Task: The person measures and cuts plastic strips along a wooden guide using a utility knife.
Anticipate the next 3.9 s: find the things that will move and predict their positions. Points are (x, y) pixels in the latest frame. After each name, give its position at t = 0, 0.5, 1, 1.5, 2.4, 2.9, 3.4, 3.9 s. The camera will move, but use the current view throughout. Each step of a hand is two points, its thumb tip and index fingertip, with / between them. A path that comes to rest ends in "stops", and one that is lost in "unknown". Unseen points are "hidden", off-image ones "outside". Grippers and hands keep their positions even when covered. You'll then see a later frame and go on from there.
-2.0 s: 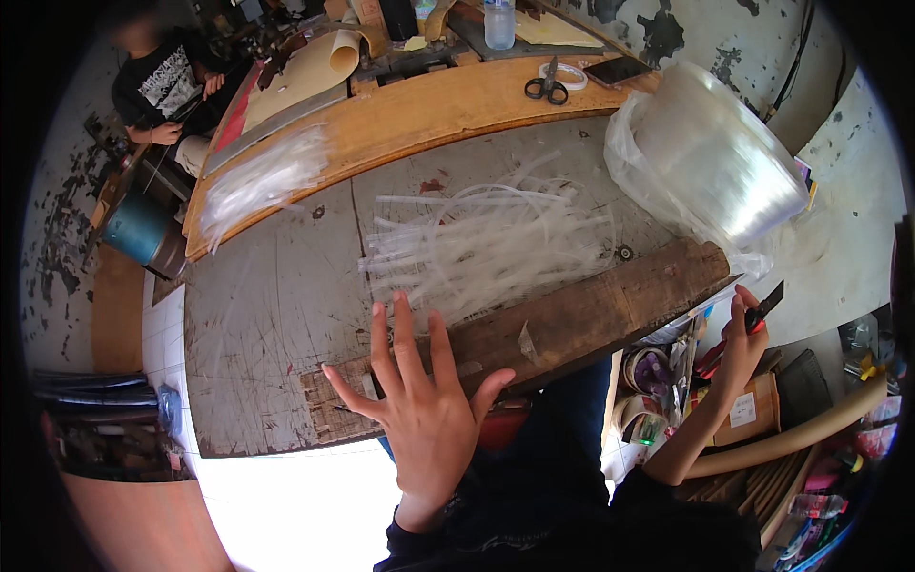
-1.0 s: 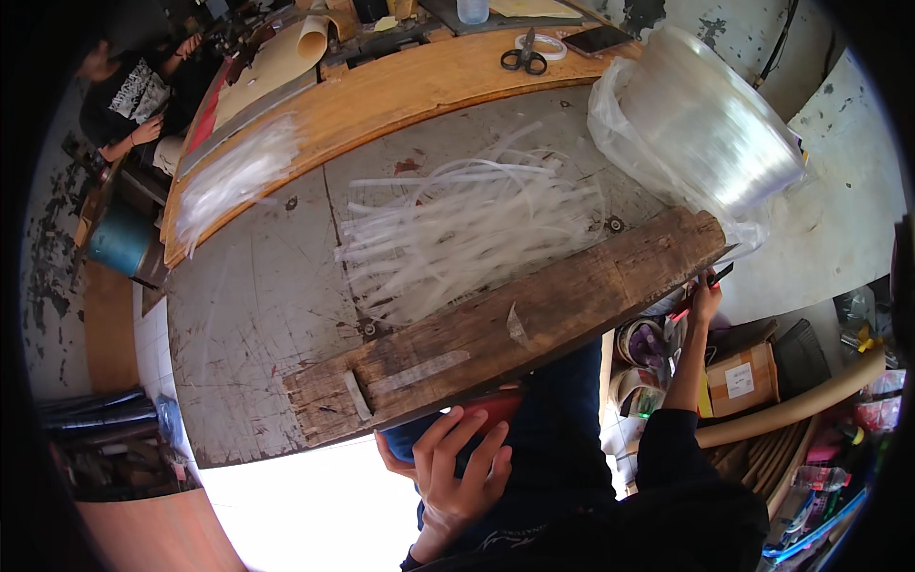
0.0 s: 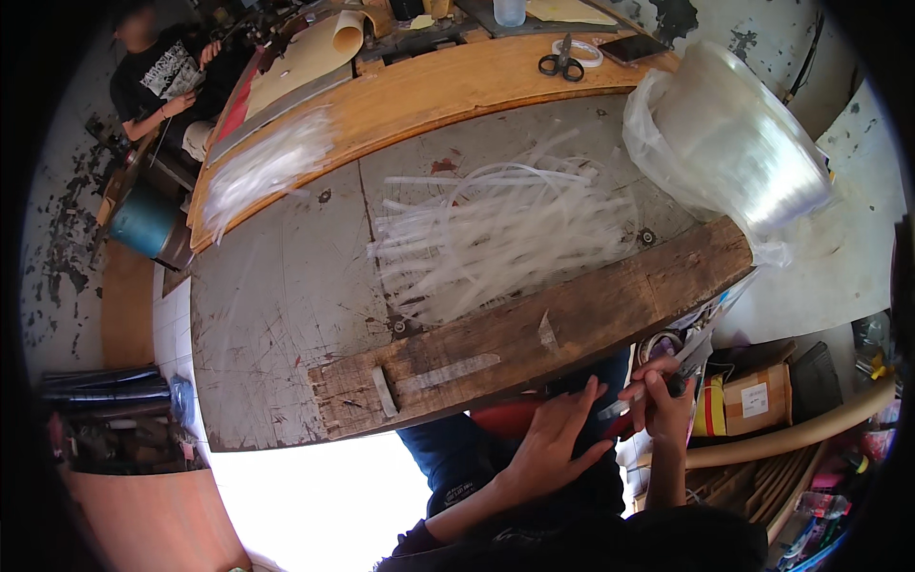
red and black utility knife: (678, 378) (692, 346) (699, 354) (618, 425) (539, 374) (454, 333) (450, 340) (446, 338)
long clear plastic strip: (618, 408) (532, 432) (535, 426) (558, 446) (484, 417) (427, 381) stops
left hand: (604, 441)/(597, 398) (416, 471)/(420, 474) (424, 466)/(416, 462) (531, 462)/(525, 453) (460, 427)/(461, 407) (398, 411)/(391, 393) (403, 411)/(399, 401) (400, 412)/(397, 405)
right hand: (647, 368)/(639, 373) (660, 349)/(659, 354) (692, 356)/(704, 359) (592, 449)/(586, 430) (503, 419)/(510, 410) (441, 379)/(454, 376) (436, 378)/(459, 374) (432, 378)/(455, 377)

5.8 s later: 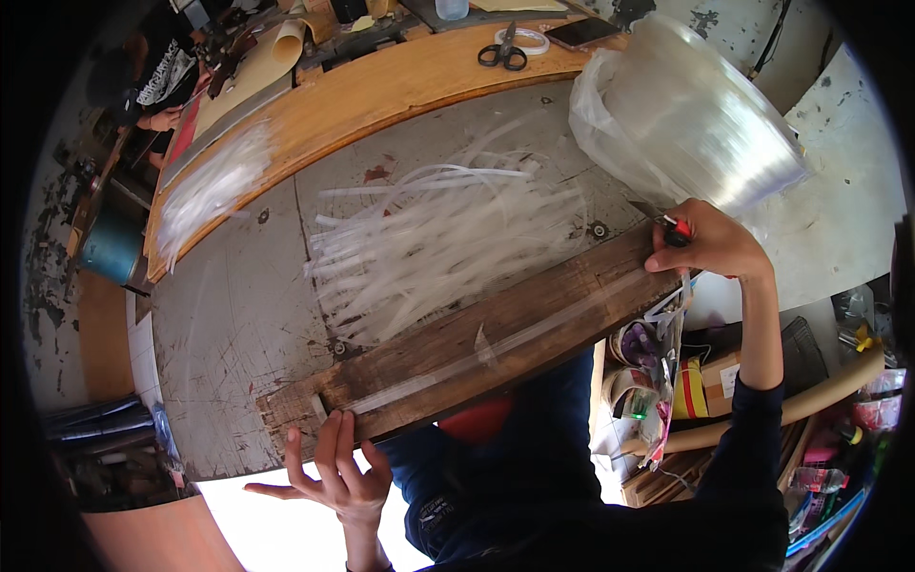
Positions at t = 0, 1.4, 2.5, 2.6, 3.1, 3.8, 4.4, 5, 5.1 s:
red and black utility knife: (671, 226) (655, 333) (614, 352) (614, 350) (615, 324) (630, 345) (584, 376) (574, 374) (550, 357)
long clear plastic strip: (500, 347) (480, 376) (451, 388) (451, 385) hidden hidden hidden (487, 419) (459, 410)
left hand: (352, 438)/(345, 417) (579, 347)/(594, 313) (586, 349)/(594, 315) (585, 347)/(593, 314) (581, 345)/(587, 305) (517, 276)/(543, 243) (532, 357)/(520, 303) (456, 460)/(447, 432) (410, 444)/(398, 431)
right hand: (653, 269)/(672, 261) (646, 357)/(665, 317) (602, 385)/(630, 377) (599, 383)/(628, 374) (600, 363)/(628, 352) (626, 350)/(623, 336) (585, 380)/(589, 373) (542, 398)/(531, 380) (531, 382)/(519, 362)

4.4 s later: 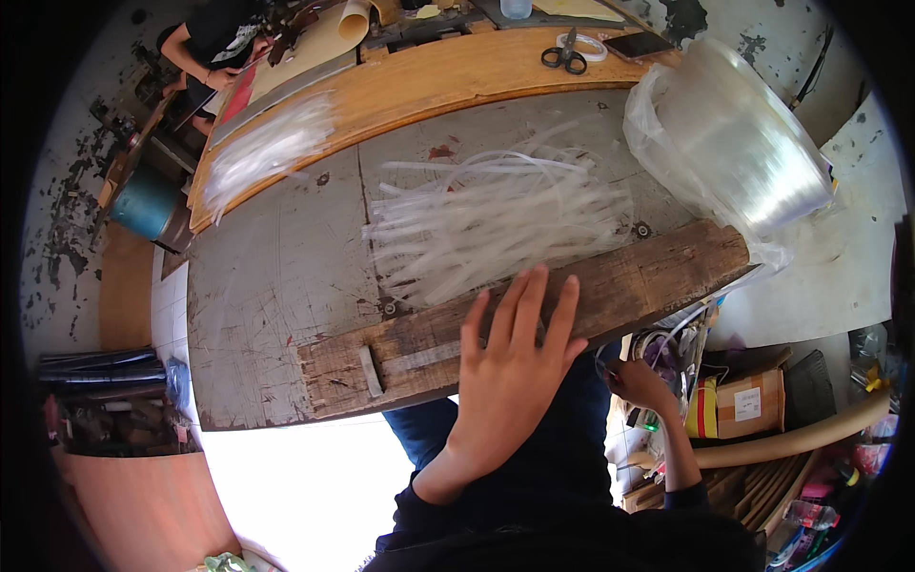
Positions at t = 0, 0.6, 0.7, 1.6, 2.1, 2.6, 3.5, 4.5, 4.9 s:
red and black utility knife: (608, 373) (615, 348) (595, 332) (455, 313) (457, 316) (455, 318) (707, 241) (702, 243) (745, 258)
long clear plastic strip: hidden (528, 387) (503, 375) (417, 360) (419, 362) (423, 361) (546, 327) (581, 318) (528, 345)
left hand: (573, 335)/(570, 281) (491, 426)/(488, 397) (449, 407)/(441, 390) (406, 388)/(378, 372) (409, 392)/(378, 372) (432, 402)/(399, 372) (393, 394)/(383, 384) (572, 366)/(542, 317) (626, 337)/(634, 302)
right hand: (609, 378)/(613, 372) (582, 370)/(576, 351) (573, 355)/(566, 333) (438, 353)/(456, 345) (440, 345)/(468, 350) (437, 351)/(462, 351) (682, 277)/(701, 270) (680, 274)/(702, 266) (704, 280)/(714, 231)

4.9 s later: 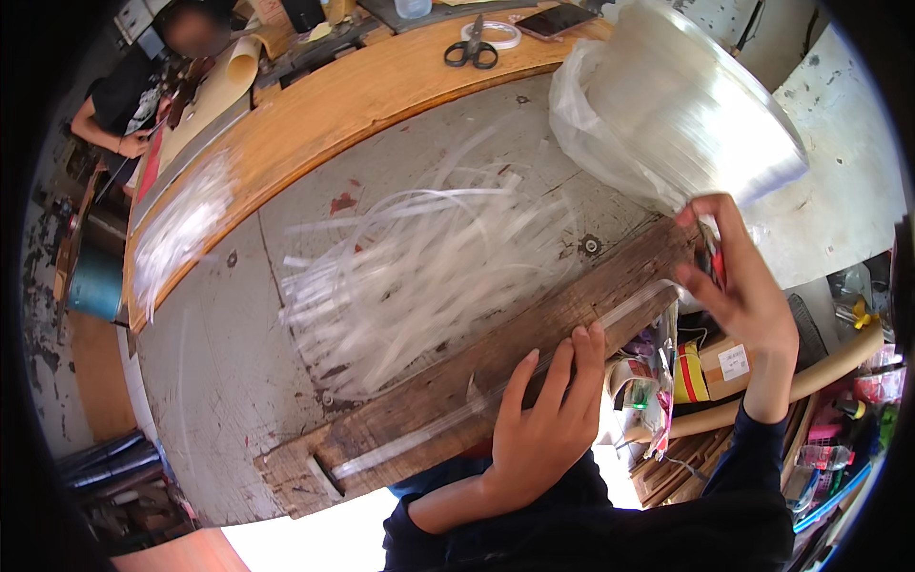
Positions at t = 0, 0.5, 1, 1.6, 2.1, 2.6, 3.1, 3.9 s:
red and black utility knife: (715, 263) (630, 373) (618, 377) (619, 376) (616, 373) (608, 372) (667, 346) (654, 321)
long clear plastic strip: (479, 406) (465, 417) (449, 430) (449, 428) (452, 424) (446, 429) (631, 324) (576, 305)
short clear plastic strip: hidden hidden hidden hidden hidden hidden (417, 433) (374, 438)
left hand: (587, 373)/(589, 337) (595, 374)/(586, 341) (584, 378)/(585, 350) (596, 379)/(584, 346) (596, 361)/(588, 341) (585, 350)/(586, 341) (592, 352)/(584, 325) (485, 327)/(488, 314)
right hand: (669, 295)/(674, 237) (618, 414)/(629, 362) (600, 418)/(624, 381) (603, 418)/(623, 382) (602, 411)/(630, 387) (595, 411)/(625, 388) (641, 375)/(668, 358) (630, 332)/(642, 317)

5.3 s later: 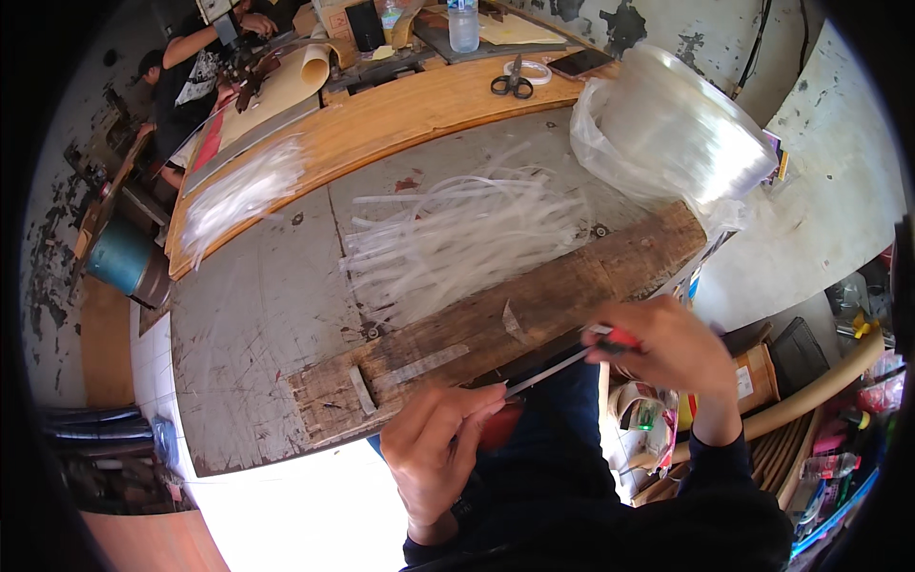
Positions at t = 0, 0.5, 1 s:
red and black utility knife: (615, 339) (832, 246) (743, 293)
long clear plastic strip: (548, 372) (773, 305) (560, 370)
left hand: (494, 402)/(492, 391) (708, 369)/(720, 348) (505, 403)/(508, 396)
right hand: (601, 357)/(602, 328) (818, 236)/(819, 234) (732, 315)/(736, 303)

